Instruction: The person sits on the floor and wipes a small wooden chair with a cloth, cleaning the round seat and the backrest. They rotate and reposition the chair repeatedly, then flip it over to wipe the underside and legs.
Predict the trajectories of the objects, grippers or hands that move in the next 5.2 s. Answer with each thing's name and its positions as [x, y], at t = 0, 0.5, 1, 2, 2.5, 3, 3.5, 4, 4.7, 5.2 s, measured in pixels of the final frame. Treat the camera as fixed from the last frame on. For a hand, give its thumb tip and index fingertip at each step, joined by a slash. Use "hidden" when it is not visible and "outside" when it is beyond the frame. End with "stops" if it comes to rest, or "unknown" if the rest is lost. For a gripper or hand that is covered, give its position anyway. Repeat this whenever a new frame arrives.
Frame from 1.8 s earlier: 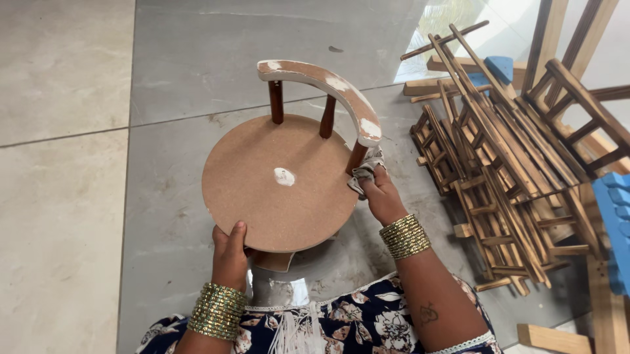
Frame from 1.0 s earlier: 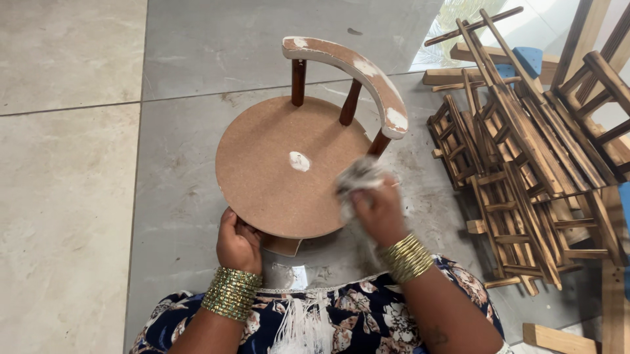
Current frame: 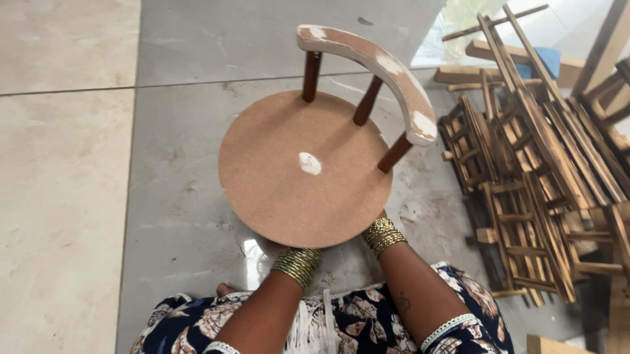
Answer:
small round wooden chair: [315, 161] [327, 165] [319, 179] [333, 196] [320, 195] [315, 178] [317, 182] [324, 185] [316, 187] [318, 189]
grey wiping cloth: hidden hidden hidden [396, 258] [312, 308] [403, 248] [368, 290] [305, 259] [445, 213] [285, 326]
left hand: [323, 208]/[310, 195] [320, 214]/[305, 197] [315, 214]/[296, 194] [291, 241]/[302, 239] [276, 239]/[289, 236] [274, 221]/[291, 225] [286, 226]/[303, 233] [292, 230]/[321, 230] [285, 229]/[300, 224] [284, 239]/[303, 226]
right hand: [348, 191]/[339, 174] [343, 211]/[336, 194] [321, 279]/[315, 247] [400, 280]/[403, 247] [335, 317]/[313, 288] [393, 263]/[401, 244] [384, 306]/[370, 287] [291, 288]/[281, 278] [444, 220]/[453, 202] [291, 335]/[272, 314]

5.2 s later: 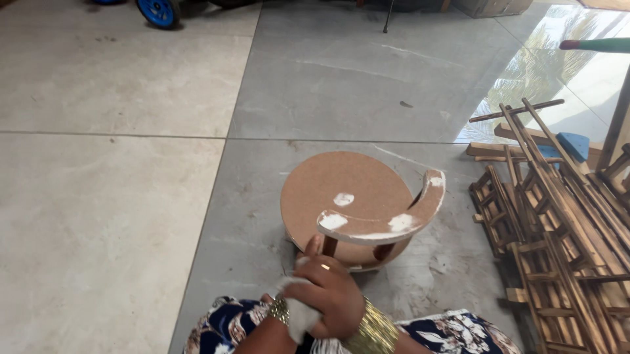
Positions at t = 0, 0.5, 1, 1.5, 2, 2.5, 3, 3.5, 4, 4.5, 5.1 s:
small round wooden chair: [348, 206] [343, 205] [345, 213] [347, 216] [344, 216] [343, 214] [344, 216] [344, 219] [343, 221] [347, 221] [350, 223]
grey wiping cloth: [297, 310] [353, 252] [395, 298] [377, 280] [442, 231] [349, 269] [414, 266] [377, 294] [373, 291] [407, 258] [362, 282]
left hand: [309, 250]/[329, 243] [312, 238]/[327, 240] [313, 244]/[325, 243] [316, 247]/[326, 249] [314, 247]/[327, 251] [315, 246]/[328, 248] [316, 248]/[326, 252] [314, 250]/[323, 250] [284, 239]/[289, 237] [335, 278]/[332, 273] [316, 261]/[321, 256]
right hand: [302, 322]/[286, 293] [337, 264]/[347, 242] [401, 311]/[386, 298] [375, 275]/[378, 256] [438, 241]/[441, 222] [342, 286]/[338, 261] [410, 259]/[435, 249] [383, 295]/[377, 278] [373, 310]/[370, 277] [397, 276]/[398, 248] [369, 320]/[346, 289]

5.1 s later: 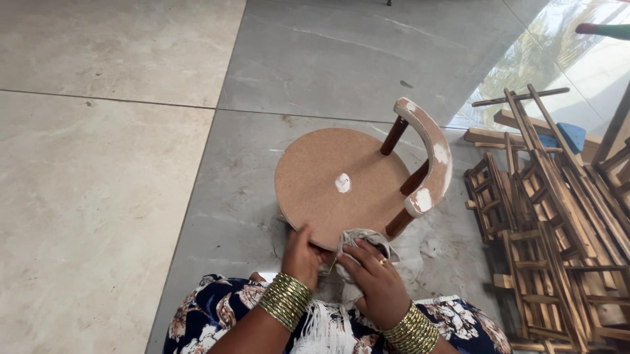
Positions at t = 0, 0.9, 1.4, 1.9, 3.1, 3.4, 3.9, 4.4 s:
grey wiping cloth: [360, 248] [319, 192] [394, 243] [405, 260] [397, 261] [413, 238] [390, 232] [461, 237]
left hand: [308, 225]/[314, 221] [283, 217]/[295, 206] [289, 217]/[300, 208] [279, 209]/[290, 203] [284, 207]/[290, 197] [286, 208]/[292, 201] [310, 216]/[317, 217] [323, 227]/[338, 230]
right hand: [367, 291]/[342, 255] [291, 228]/[279, 209] [375, 272]/[357, 259] [402, 261]/[400, 243] [384, 240]/[384, 223] [420, 213]/[419, 200] [380, 240]/[402, 219] [445, 249]/[471, 243]

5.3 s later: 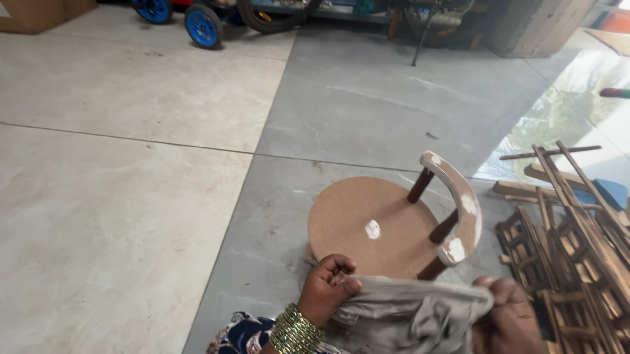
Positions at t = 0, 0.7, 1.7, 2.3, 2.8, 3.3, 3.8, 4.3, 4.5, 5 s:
small round wooden chair: [378, 230] [378, 230] [375, 232] [375, 235] [376, 231] [375, 231] [378, 233] [376, 229] [373, 216] [360, 225]
grey wiping cloth: [413, 315] [437, 246] [450, 274] [468, 245] [435, 181] [444, 296] [434, 298] [391, 256] [373, 235] [340, 180]
left hand: [360, 283]/[355, 267] [347, 270]/[323, 239] [336, 266]/[303, 240] [335, 268]/[304, 242] [337, 266]/[304, 242] [337, 265]/[308, 241] [342, 264]/[337, 253] [341, 265]/[332, 253] [336, 262]/[319, 246] [333, 263]/[315, 246]
right hand: [486, 305]/[497, 304] [449, 238]/[445, 229] [456, 283]/[453, 273] [454, 235]/[467, 211] [425, 180]/[419, 169] [453, 295]/[464, 275] [423, 309]/[431, 293] [366, 294]/[380, 266] [352, 253]/[367, 231] [331, 197]/[334, 183]

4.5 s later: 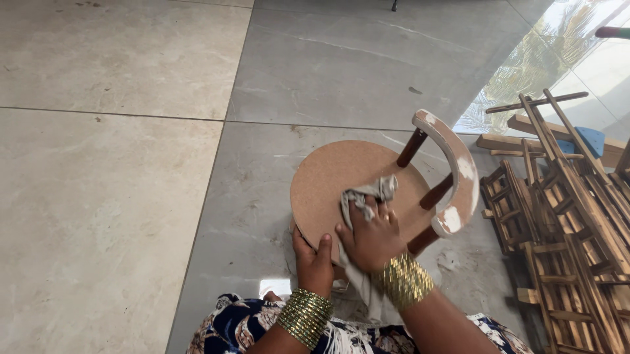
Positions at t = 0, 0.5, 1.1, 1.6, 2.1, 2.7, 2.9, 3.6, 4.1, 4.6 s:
small round wooden chair: [363, 184] [350, 195] [369, 201] stops
grey wiping cloth: [364, 204] [325, 147] [313, 221] [386, 259] [457, 265] [424, 268] [434, 273] [425, 313] [458, 239] [368, 284]
left hand: [327, 235]/[307, 219] [324, 236]/[303, 219] [289, 232]/[311, 219] [317, 230]/[321, 218] [318, 230]/[327, 223] [323, 234]/[335, 233] [323, 234]/[334, 236] [323, 237]/[337, 234] stops
right hand: [343, 225]/[357, 199] [317, 166]/[318, 150] [309, 264]/[303, 243] [389, 287]/[389, 270] [448, 285]/[447, 271] [420, 283]/[415, 261] [436, 283]/[438, 251] [419, 304]/[424, 239] [429, 250]/[457, 219] [360, 323]/[342, 303]

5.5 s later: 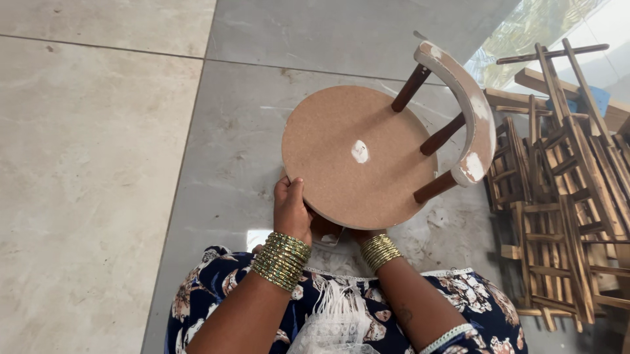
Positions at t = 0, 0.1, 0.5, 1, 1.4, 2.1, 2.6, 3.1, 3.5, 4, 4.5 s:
left hand: [297, 180]/[299, 175] [297, 179]/[298, 174] [298, 183]/[299, 176] [297, 184]/[298, 178] [298, 184]/[300, 177] [299, 183]/[303, 171] [299, 183]/[306, 174] [304, 185]/[309, 177] [307, 185]/[307, 175] [291, 158]/[291, 145] [292, 157]/[291, 144]
right hand: [340, 210]/[340, 195] [329, 229]/[327, 214] [313, 230]/[311, 212] [306, 246]/[305, 227] [375, 206]/[374, 186] [338, 235]/[328, 221] [344, 213]/[340, 194] [381, 186]/[377, 173] [333, 229]/[326, 221] [307, 247]/[298, 239] [324, 157]/[309, 143]

